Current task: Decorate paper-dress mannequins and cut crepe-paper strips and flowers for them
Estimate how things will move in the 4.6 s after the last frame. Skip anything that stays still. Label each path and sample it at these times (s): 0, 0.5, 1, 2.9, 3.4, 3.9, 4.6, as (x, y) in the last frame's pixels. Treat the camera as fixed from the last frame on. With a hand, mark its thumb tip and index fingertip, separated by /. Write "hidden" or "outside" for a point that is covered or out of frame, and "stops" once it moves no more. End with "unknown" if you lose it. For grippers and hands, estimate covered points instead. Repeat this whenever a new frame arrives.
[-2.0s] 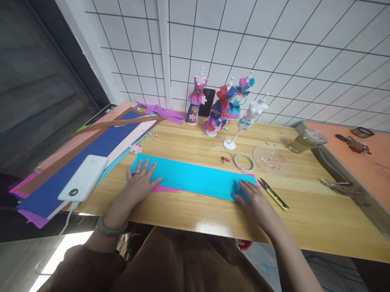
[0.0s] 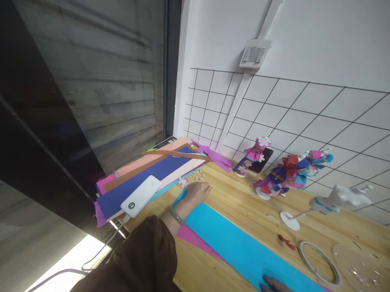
purple crepe-paper strips: (214, 157) (214, 157) (214, 157) (212, 187) hidden hidden (207, 181)

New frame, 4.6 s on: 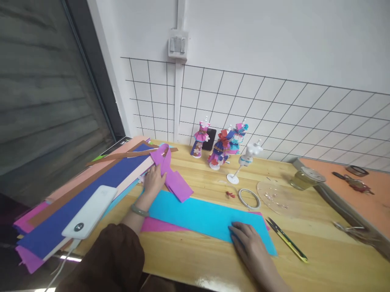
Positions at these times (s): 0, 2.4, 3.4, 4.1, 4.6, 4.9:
purple crepe-paper strips: (169, 172) hidden (132, 168) stops
right hand: (234, 237)/(228, 229) (235, 236)/(231, 230) (238, 233)/(232, 227) (256, 238)/(251, 232) (253, 241)/(249, 227) (254, 233)/(250, 226)

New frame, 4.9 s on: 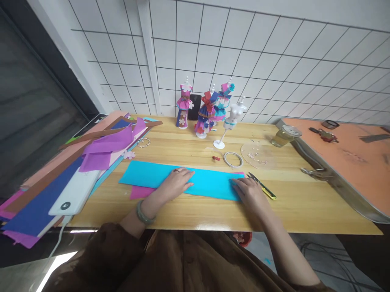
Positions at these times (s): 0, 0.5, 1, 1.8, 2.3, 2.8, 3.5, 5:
left hand: (195, 186)/(196, 174) (189, 186)/(185, 180) (183, 205)/(181, 206) (153, 185)/(154, 190) (140, 175)/(130, 178) (139, 171)/(133, 175) (137, 172)/(132, 170) (136, 171)/(128, 158)
right hand: (235, 187)/(232, 182) (235, 189)/(232, 184) (244, 211)/(239, 207) (250, 201)/(245, 199) (247, 190)/(246, 195) (244, 190)/(244, 192) (243, 190)/(245, 190) (245, 190)/(249, 181)

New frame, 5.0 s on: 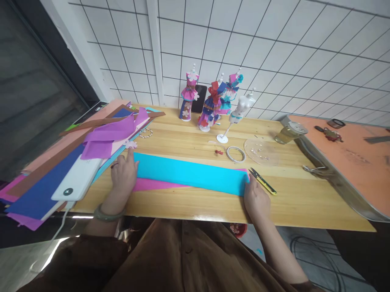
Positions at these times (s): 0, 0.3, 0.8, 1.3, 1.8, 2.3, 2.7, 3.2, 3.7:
left hand: (138, 161)/(130, 147) (176, 176)/(175, 162) (190, 185)/(193, 172) (185, 182)/(186, 169) (151, 176)/(143, 161) (163, 174)/(158, 159) unknown
right hand: (246, 184)/(250, 176) (246, 184)/(250, 175) (225, 185)/(227, 172) (207, 204)/(210, 182) (214, 206)/(218, 185) (202, 200)/(208, 179) (209, 200)/(221, 182) (215, 190)/(225, 176) (231, 175)/(230, 167)

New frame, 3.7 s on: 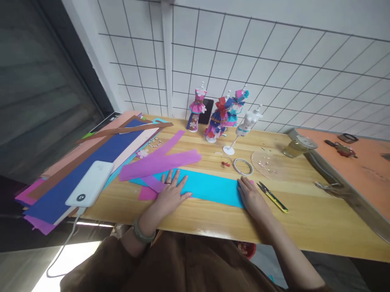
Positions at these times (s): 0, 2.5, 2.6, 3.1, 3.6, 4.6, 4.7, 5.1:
purple crepe-paper strips: (157, 163) (131, 143) (130, 146) (129, 145) (122, 145) stops
pearl bead loop: (154, 143) hidden (130, 138) stops
left hand: (191, 194)/(187, 176) (124, 138)/(117, 131) (121, 138)/(116, 131) (116, 129)/(113, 121) (181, 171)/(183, 166) (208, 205)/(213, 190) (208, 205)/(213, 190) (211, 208)/(217, 193)
right hand: (238, 188)/(237, 179) (136, 126)/(134, 122) (131, 137)/(127, 134) (182, 165)/(179, 161) (233, 194)/(228, 199) (233, 208)/(238, 194) (247, 200)/(250, 191) (259, 194)/(259, 192)

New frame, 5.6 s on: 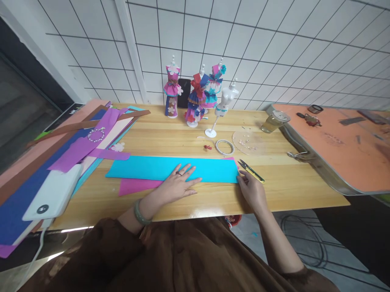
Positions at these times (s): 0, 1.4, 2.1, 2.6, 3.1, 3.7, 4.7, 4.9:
left hand: (196, 193)/(202, 180) (142, 178)/(135, 163) (177, 174)/(171, 158) (185, 180)/(180, 161) unknown
right hand: (239, 178)/(240, 173) (202, 189)/(202, 171) (192, 185)/(195, 168) (209, 187)/(211, 171) stops

